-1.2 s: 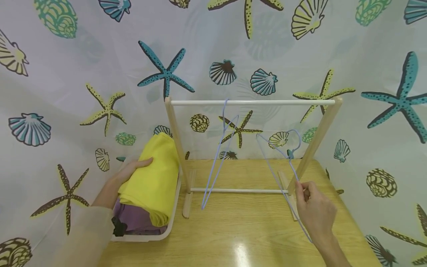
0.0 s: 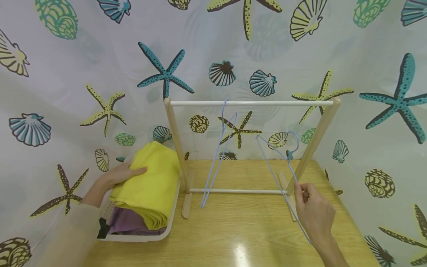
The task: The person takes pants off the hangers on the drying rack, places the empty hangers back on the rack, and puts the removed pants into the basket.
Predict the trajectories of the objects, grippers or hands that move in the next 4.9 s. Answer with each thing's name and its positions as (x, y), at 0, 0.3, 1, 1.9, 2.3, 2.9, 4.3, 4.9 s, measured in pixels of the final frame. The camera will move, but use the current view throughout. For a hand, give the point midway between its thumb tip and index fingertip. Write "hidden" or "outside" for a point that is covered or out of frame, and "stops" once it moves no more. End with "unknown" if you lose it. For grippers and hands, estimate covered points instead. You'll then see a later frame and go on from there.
folded yellow pants: (149, 185) (147, 186) (143, 190) (144, 191) (143, 192) (144, 191) (150, 193) (150, 194)
left hand: (150, 167) (145, 168) (134, 176) (137, 173) (146, 170) (153, 182) (163, 195) (163, 194)

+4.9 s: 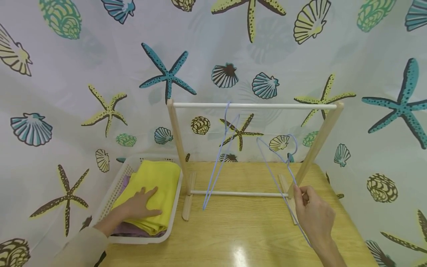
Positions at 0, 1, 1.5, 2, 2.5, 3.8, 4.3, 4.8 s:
left hand: (163, 196) (173, 177) (175, 179) (176, 181) (175, 182) (185, 166) stops

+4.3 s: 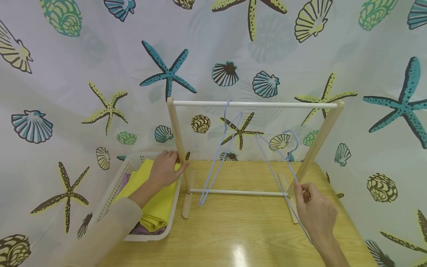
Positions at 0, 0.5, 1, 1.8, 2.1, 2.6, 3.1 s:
light blue wire hanger: (286, 177) (285, 173) (284, 168) (282, 153) (281, 147) (278, 145) (276, 147)
right hand: (294, 187) (295, 184) (296, 179) (299, 166) (297, 159) (293, 155) (292, 156)

